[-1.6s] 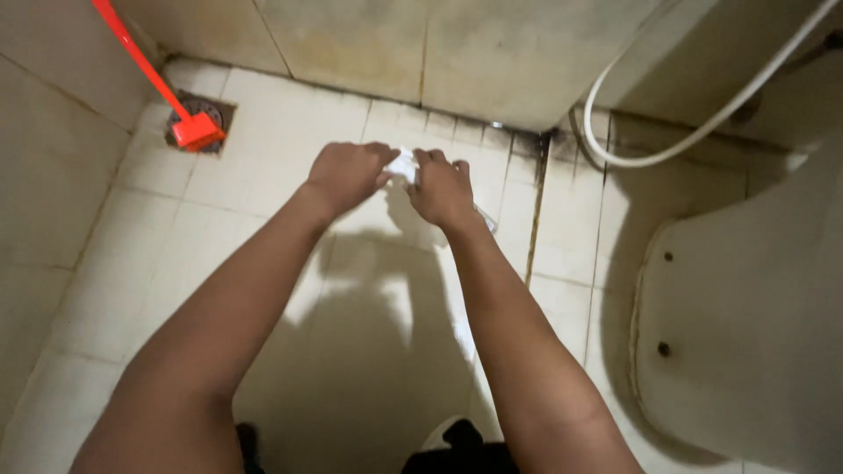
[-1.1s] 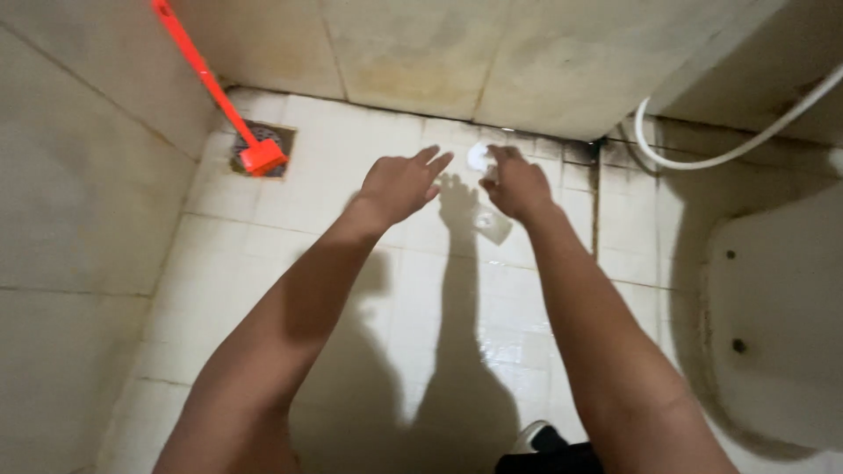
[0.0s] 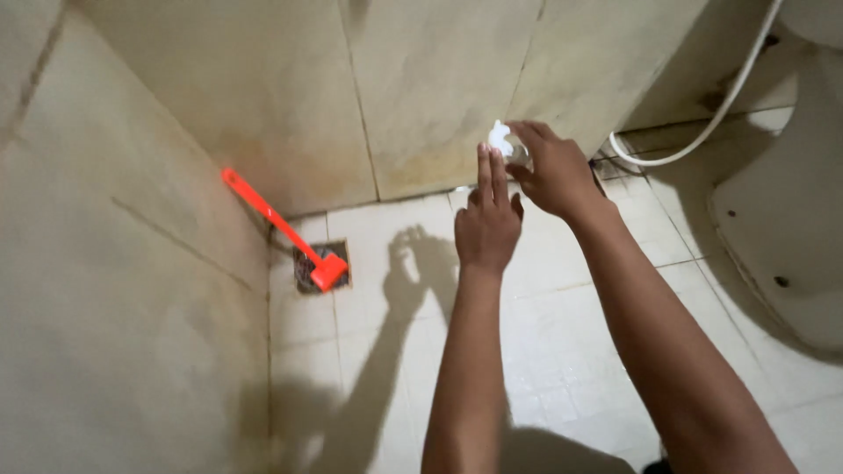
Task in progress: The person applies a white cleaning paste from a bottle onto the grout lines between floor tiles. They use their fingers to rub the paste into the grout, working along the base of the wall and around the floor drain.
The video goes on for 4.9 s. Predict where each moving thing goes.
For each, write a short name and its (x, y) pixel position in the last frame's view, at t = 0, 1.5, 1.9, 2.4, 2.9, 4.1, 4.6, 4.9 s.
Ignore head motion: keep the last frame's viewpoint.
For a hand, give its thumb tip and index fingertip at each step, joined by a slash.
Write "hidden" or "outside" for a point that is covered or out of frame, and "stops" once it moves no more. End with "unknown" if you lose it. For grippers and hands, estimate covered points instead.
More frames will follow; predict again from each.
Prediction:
clear plastic bottle with white pump top: (508, 145) (642, 97) (642, 98) (611, 110) (597, 120) (620, 109) (632, 105) (614, 114)
left hand: (513, 197)/(492, 151) (629, 120)/(623, 80) (633, 119)/(625, 83) (603, 131)/(599, 94) (586, 140)/(583, 105) (610, 127)/(607, 87) (622, 129)/(619, 90) (606, 137)/(602, 100)
right hand: (507, 165)/(509, 121) (621, 123)/(626, 66) (623, 126)/(627, 69) (590, 138)/(596, 82) (578, 147)/(580, 90) (599, 133)/(608, 84) (615, 131)/(621, 78) (596, 139)/(603, 88)

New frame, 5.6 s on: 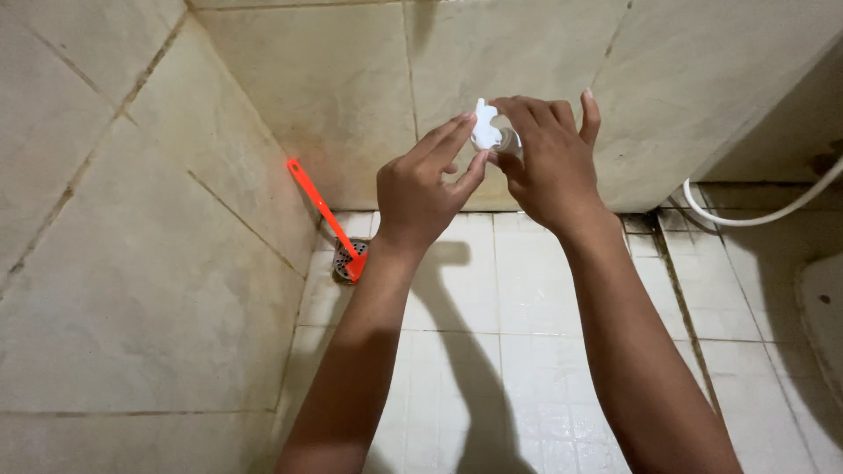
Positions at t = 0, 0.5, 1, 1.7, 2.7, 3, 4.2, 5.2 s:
clear plastic bottle with white pump top: (497, 134) (483, 139) (481, 143) (536, 133) (627, 131) (631, 127) (624, 127) (561, 133)
left hand: (485, 156)/(474, 117) (473, 159)/(461, 121) (471, 161)/(459, 125) (519, 151)/(515, 113) (613, 151)/(616, 99) (611, 146)/(616, 99) (610, 141)/(615, 95) (547, 152)/(546, 107)
right hand: (496, 156)/(495, 105) (481, 162)/(479, 112) (484, 165)/(479, 119) (530, 156)/(533, 106) (613, 152)/(629, 100) (614, 151)/(630, 100) (609, 149)/(624, 101) (552, 156)/(555, 103)

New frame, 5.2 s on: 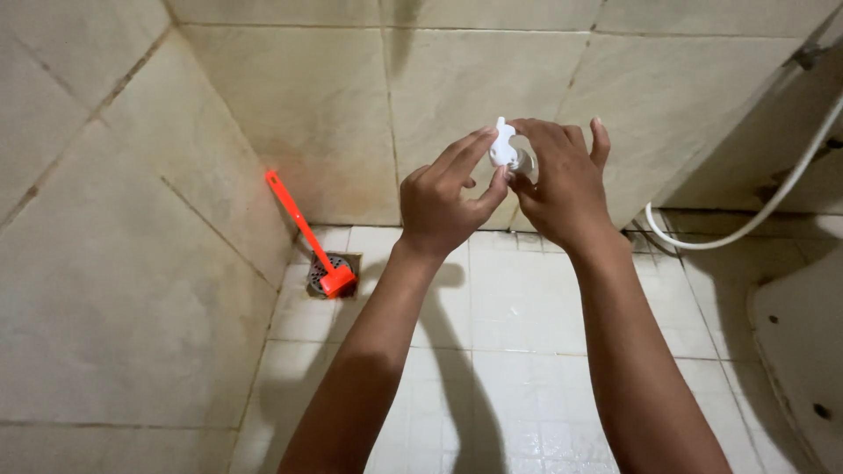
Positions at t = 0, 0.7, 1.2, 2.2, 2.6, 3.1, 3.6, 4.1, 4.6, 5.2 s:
clear plastic bottle with white pump top: (514, 154) (444, 161) (433, 170) (464, 154) (505, 150) (557, 159) (565, 161) stops
left hand: (502, 171)/(498, 131) (436, 176)/(422, 144) (425, 185)/(409, 156) (456, 169)/(445, 134) (496, 162)/(492, 124) (547, 170)/(545, 135) (557, 173)/(554, 140) stops
right hand: (508, 175)/(508, 128) (452, 180)/(446, 144) (437, 185)/(433, 153) (463, 174)/(461, 126) (503, 169)/(505, 122) (553, 185)/(561, 136) (562, 186)/(568, 146) stops

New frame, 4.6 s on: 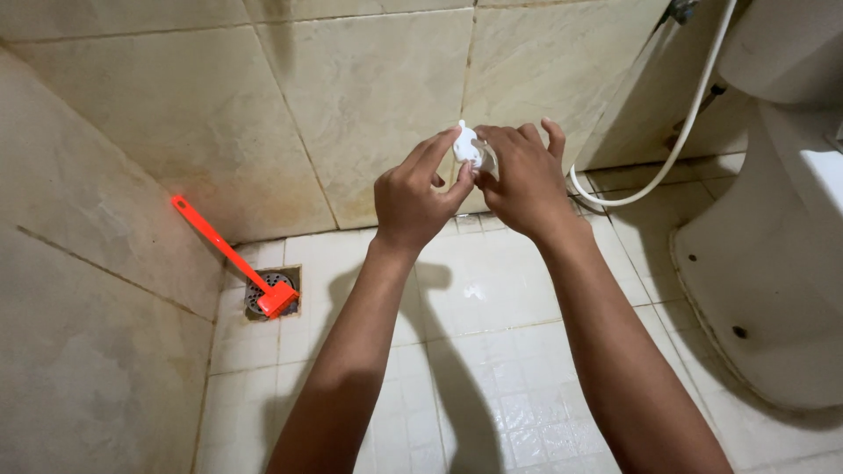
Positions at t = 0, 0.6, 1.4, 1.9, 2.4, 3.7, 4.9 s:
clear plastic bottle with white pump top: (477, 153) (476, 155) (447, 155) (408, 166) (370, 186) (363, 186) (480, 203)
left hand: (469, 165)/(458, 128) (468, 167)/(458, 132) (442, 169)/(429, 133) (400, 178)/(382, 141) (364, 197)/(342, 167) (357, 199)/(334, 164) (491, 200)/(485, 143)
right hand: (478, 176)/(477, 136) (477, 178)/(477, 132) (448, 177)/(448, 139) (407, 184)/(408, 135) (374, 201)/(374, 166) (370, 203)/(367, 168) (471, 186)/(487, 153)

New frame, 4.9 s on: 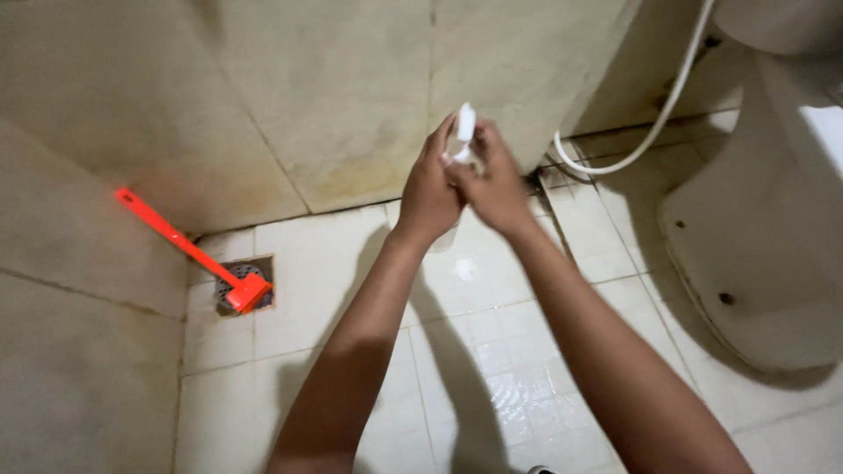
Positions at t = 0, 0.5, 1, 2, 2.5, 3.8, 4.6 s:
clear plastic bottle with white pump top: (456, 178) (432, 235) (309, 244) (209, 270) (216, 271) (217, 281) (212, 286)
left hand: (468, 173)/(457, 112) (463, 234)/(463, 203) (343, 218)/(349, 195) (258, 223)/(225, 200) (259, 211)/(232, 207) (278, 231)/(255, 220) (277, 240)/(251, 216)
right hand: (444, 159)/(460, 123) (474, 236)/(497, 222) (393, 209)/(396, 197) (267, 225)/(261, 203) (270, 205)/(265, 183) (284, 221)/(275, 208) (270, 252)/(276, 218)

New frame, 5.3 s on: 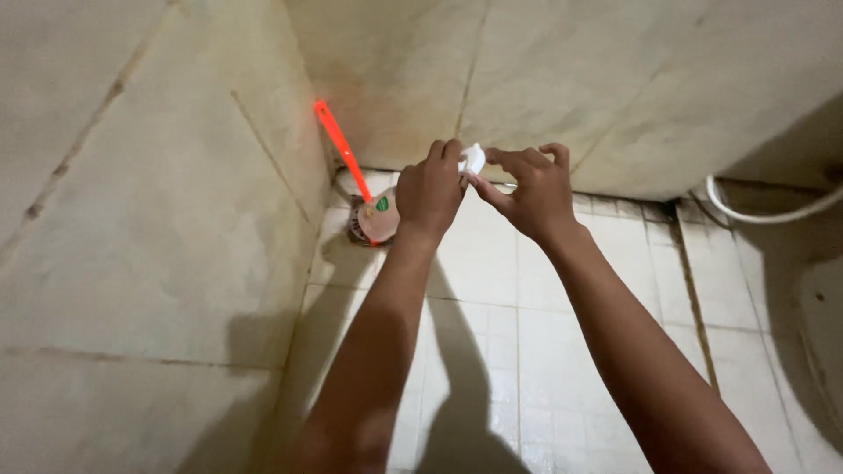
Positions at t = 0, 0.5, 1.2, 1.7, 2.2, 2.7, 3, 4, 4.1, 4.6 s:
clear plastic bottle with white pump top: (408, 198) (493, 241) (518, 237) (475, 251) (484, 234) (469, 233) (465, 234) (476, 240) stops
left hand: (468, 177)/(457, 149) (540, 217)/(536, 202) (571, 213)/(574, 191) (532, 240)/(530, 212) (544, 225)/(543, 215) (529, 227)/(529, 211) (529, 220)/(524, 216) (524, 224)/(531, 208) (526, 227)/(532, 207) (524, 226)/(528, 214)
right hand: (472, 180)/(489, 159) (572, 212)/(576, 202) (597, 258)/(618, 235) (565, 246)/(577, 217) (567, 245)/(579, 214) (574, 240)/(584, 216) (571, 236)/(580, 214) (543, 238)/(553, 218) stops

